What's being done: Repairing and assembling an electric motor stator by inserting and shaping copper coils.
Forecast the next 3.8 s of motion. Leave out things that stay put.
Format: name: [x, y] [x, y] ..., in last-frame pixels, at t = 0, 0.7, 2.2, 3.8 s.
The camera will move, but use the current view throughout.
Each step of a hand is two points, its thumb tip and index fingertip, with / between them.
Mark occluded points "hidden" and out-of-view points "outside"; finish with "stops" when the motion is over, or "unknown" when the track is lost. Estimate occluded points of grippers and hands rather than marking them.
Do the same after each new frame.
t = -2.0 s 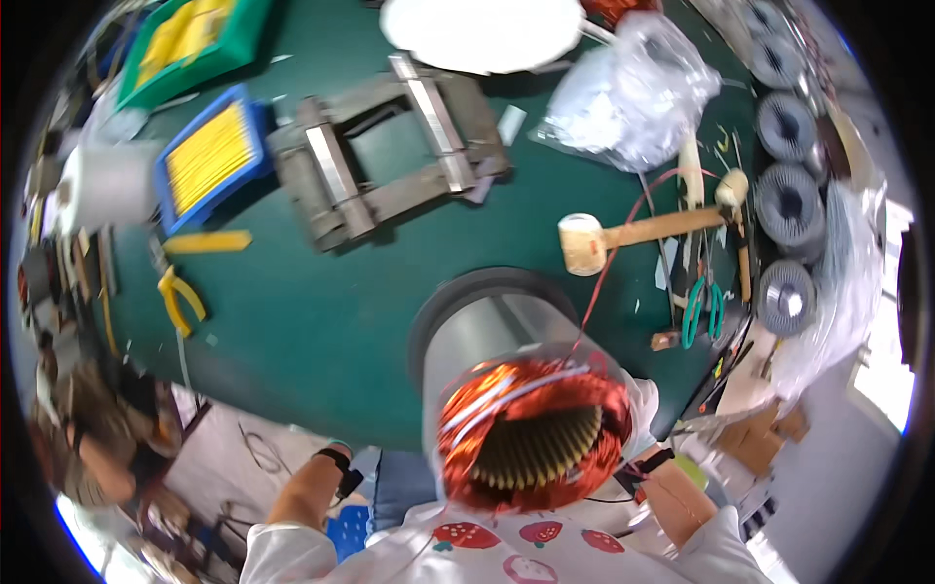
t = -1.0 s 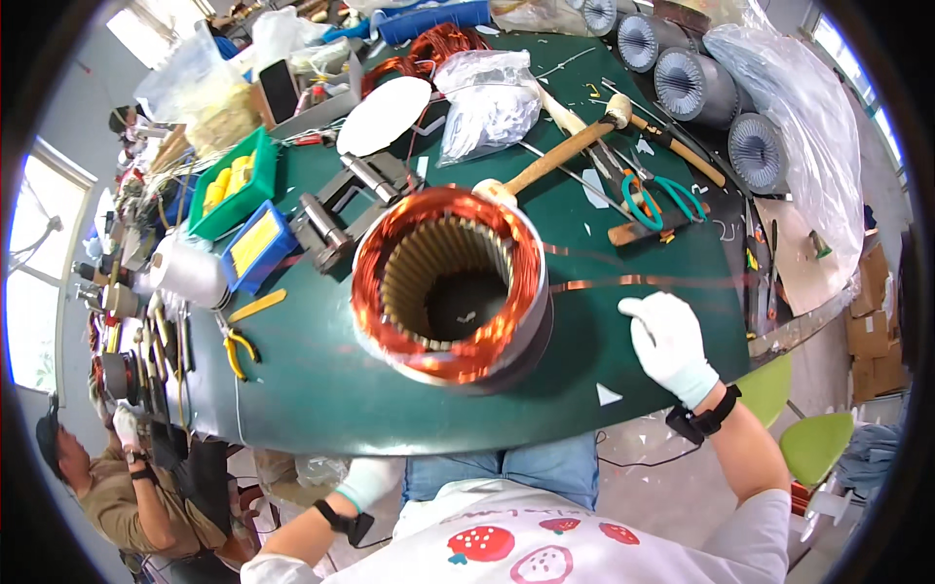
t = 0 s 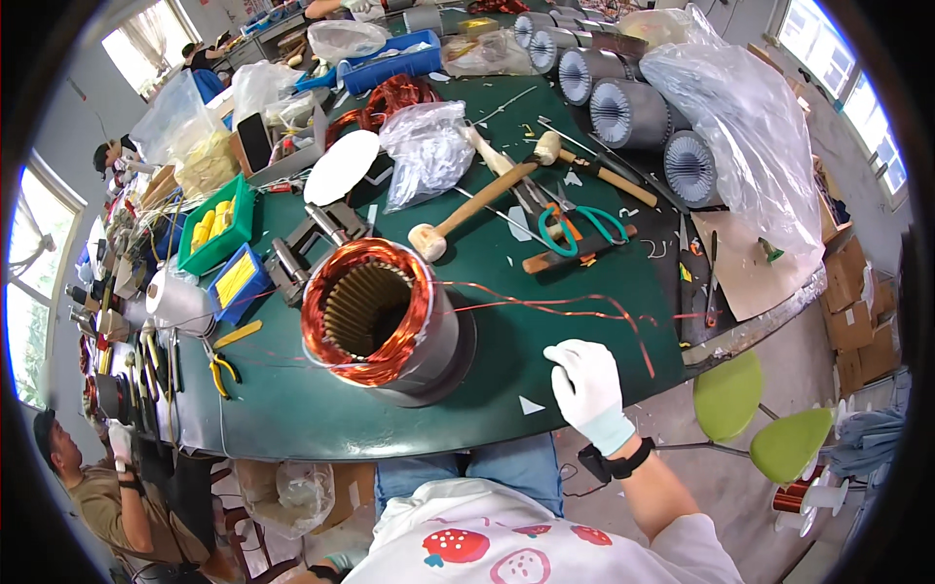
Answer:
left hand: [351, 548]/[350, 540] [316, 538]/[317, 532] [239, 90]/[264, 68] [125, 265]/[127, 250]
right hand: [561, 370]/[553, 353] [558, 379]/[551, 359] [301, 453]/[274, 371] [620, 361]/[609, 344]

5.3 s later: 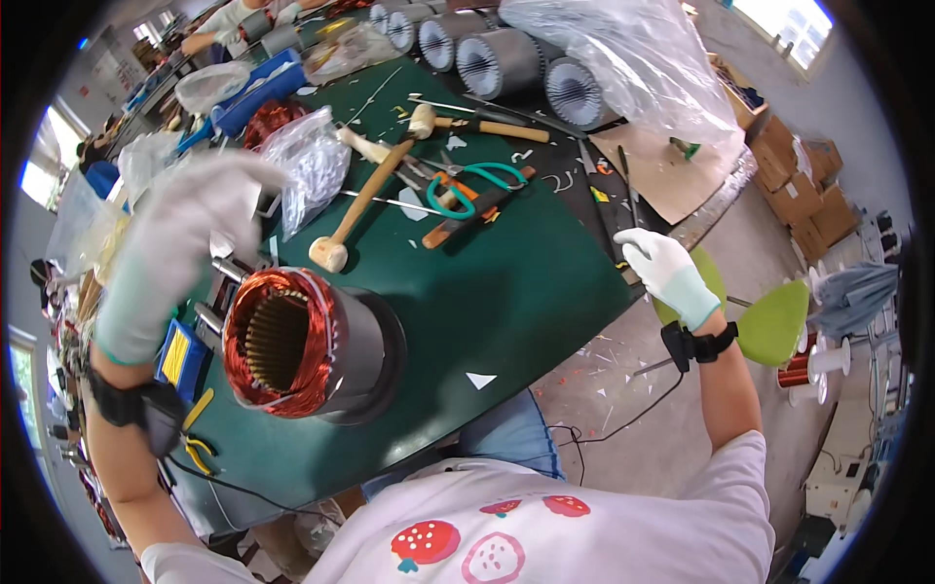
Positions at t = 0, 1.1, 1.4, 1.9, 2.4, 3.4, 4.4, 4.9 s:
long pointed metal tool: [392, 201] [387, 197] [422, 179] [502, 227] [478, 256] [462, 263] [454, 281] [572, 323]
white insulation paper strips: hidden [273, 268] [273, 268] [273, 268] [273, 268] hidden [407, 447] [427, 401]
left hand: [226, 221]/[250, 193] [268, 443]/[268, 426] [274, 441]/[274, 423] [201, 335]/[209, 315] [258, 273]/[254, 246] [282, 211]/[281, 211] [380, 479]/[384, 446] [388, 412]/[405, 381]
right hand: [629, 249]/[622, 242] [416, 202]/[409, 193] [488, 182]/[482, 178] [571, 281]/[562, 267] [556, 297]/[541, 279] [545, 297]/[532, 282] [434, 401]/[423, 398] [443, 418]/[441, 403]

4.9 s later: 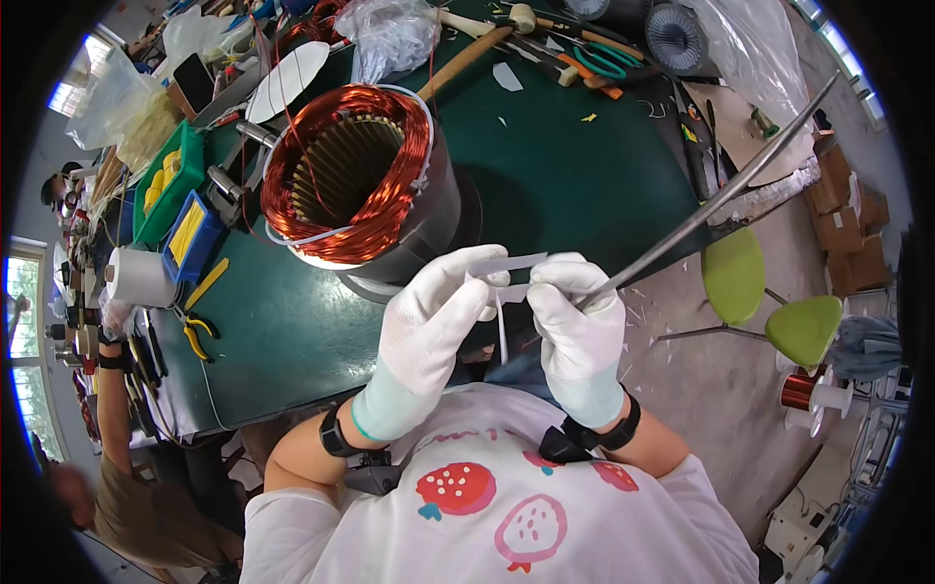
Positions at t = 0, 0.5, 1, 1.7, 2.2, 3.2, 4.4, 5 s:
motor stator with copper windings: [362, 182] [362, 182] [362, 182] [362, 182] [362, 182] [352, 169] [392, 203] [348, 182]
long pointed metal tool: [716, 201] [691, 178] [685, 170] [549, 157] [591, 165] [544, 258] [522, 232] [514, 340]
white insulation paper strips: [507, 280] [516, 314] [503, 307] [483, 321] [440, 296] [464, 214] [423, 124] [411, 270]
left hand: [469, 278]/[486, 251] [486, 296]/[506, 266] [476, 323]/[492, 276] [463, 321]/[457, 312] [400, 317]/[398, 313] [423, 254]/[422, 238] [394, 95]/[394, 87] [357, 285]/[341, 269]
right hand: [528, 301]/[531, 280] [524, 290]/[522, 274] [519, 294]/[524, 281] [497, 318]/[506, 309] [583, 307]/[549, 302] [677, 346]/[636, 290] [523, 264]/[519, 260] [585, 400]/[543, 350]

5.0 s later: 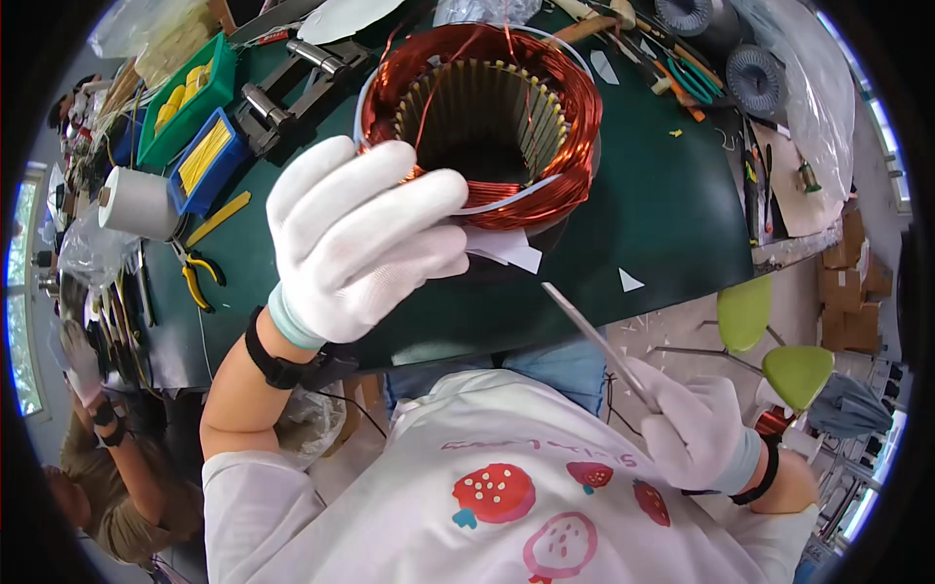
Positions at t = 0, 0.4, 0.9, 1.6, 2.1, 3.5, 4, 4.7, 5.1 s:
long pointed metal tool: [599, 345] [564, 330] [725, 347] [629, 256] [610, 258] [640, 317] [645, 327] [518, 324] [545, 286]
white insulation paper strips: [504, 248] [483, 238] [535, 233] [598, 201] [603, 203] [534, 384] [568, 371] [540, 320] [546, 337]
folded white paper strip: hidden [484, 325] [484, 325] [484, 325] [484, 325] [484, 325] [484, 325] [535, 335] hidden
left hand: [452, 257]/[456, 237] [415, 256]/[437, 225] [450, 264]/[476, 225] [524, 225]/[552, 218] [517, 217]/[561, 177] [507, 373]/[517, 362] [474, 335]/[497, 305] [513, 327]/[525, 300] [513, 338]/[521, 325]
right hand: [654, 414]/[631, 362] [623, 418]/[604, 355] [680, 401]/[660, 335] [666, 325]/[648, 275] [626, 293]/[611, 247] [645, 365]/[631, 346] [576, 372]/[581, 366] [566, 329]/[565, 318] [548, 340]/[558, 322]

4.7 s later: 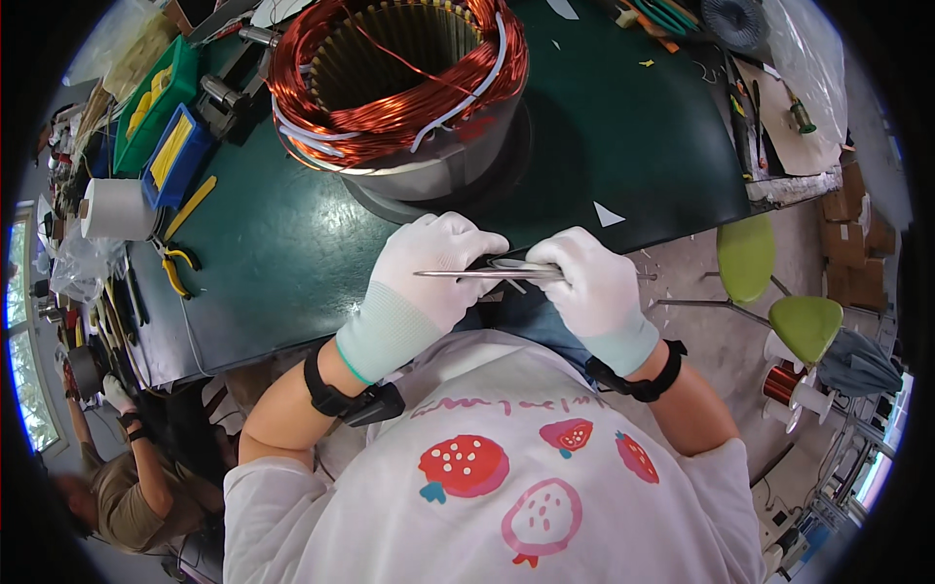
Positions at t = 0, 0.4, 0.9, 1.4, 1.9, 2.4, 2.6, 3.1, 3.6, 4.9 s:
motor stator with copper windings: [400, 88] [400, 88] [400, 88] [407, 86] [400, 73] [496, 92] [428, 109] [471, 36] [402, 71] [404, 69]
long pointed metal tool: [489, 273] [510, 227] [532, 222] [519, 208] [561, 140] [592, 154] [589, 187] [567, 155] [613, 274] [579, 247]
white insulation paper strips: [511, 266] [515, 282] [416, 185] [428, 169] [529, 99] [521, 109] [521, 109] [521, 109] [447, 169] [527, 141]
left hand: [483, 277]/[493, 247] [480, 286]/[487, 271] [347, 186]/[361, 168] [375, 185]/[385, 165] [491, 144]/[512, 126] [470, 17]/outside [451, 6]/outside [450, 106]/[482, 38] [387, 202]/[392, 179] [463, 196]/[480, 168]
right hand: [543, 275]/[540, 262] [520, 286]/[529, 265] [576, 288]/[541, 284] [626, 271]/[588, 217] [655, 219]/[613, 149] [632, 214]/[616, 202] [616, 235]/[602, 217] [601, 205]/[584, 167] [664, 346]/[643, 293] [627, 345]/[613, 323]

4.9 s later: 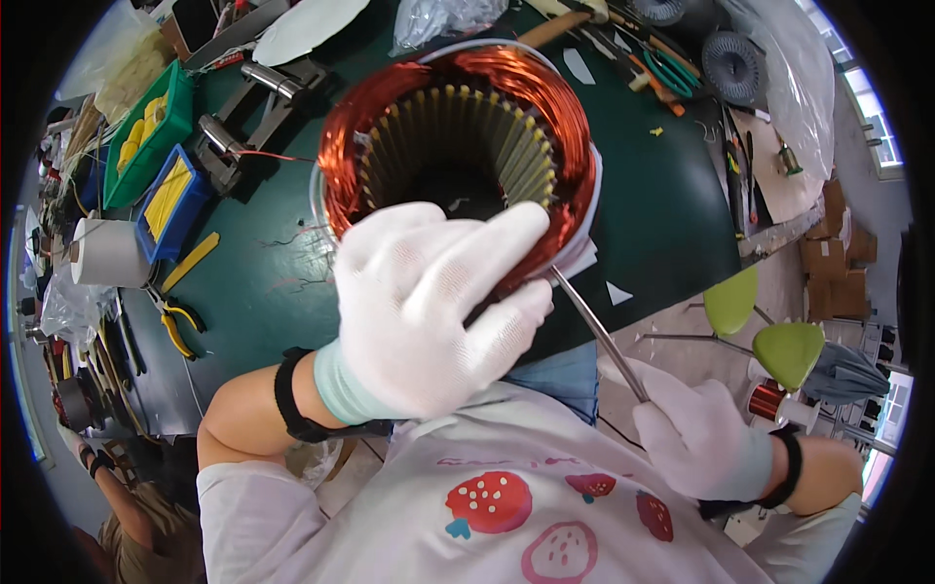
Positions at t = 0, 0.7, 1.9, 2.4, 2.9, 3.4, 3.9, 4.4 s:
motor stator with copper windings: [457, 168] [483, 153] [442, 154] [457, 189] [450, 174] [442, 150] [455, 173] [455, 173]
long pointed metal tool: [599, 333] hidden [618, 280] [594, 286] [560, 258] [607, 279] [580, 51] [548, 22]
white insulation paper strips: [577, 260] hidden hidden [548, 260] [548, 260] [560, 253] [545, 338] [559, 344]
left hand: [506, 299]/[537, 290] [576, 276]/[564, 256] [549, 287]/[535, 270] [490, 112]/[525, 85] [449, 70]/[497, 25] [517, 281]/[529, 285] [542, 356]/[532, 347] [544, 352]/[532, 344]
right hand: [639, 418]/[627, 399] [640, 309]/[610, 282] [634, 325]/[609, 256] [630, 333]/[602, 275] [594, 312]/[573, 284] [666, 324]/[643, 287] [776, 94]/[672, 32] [701, 28]/outside

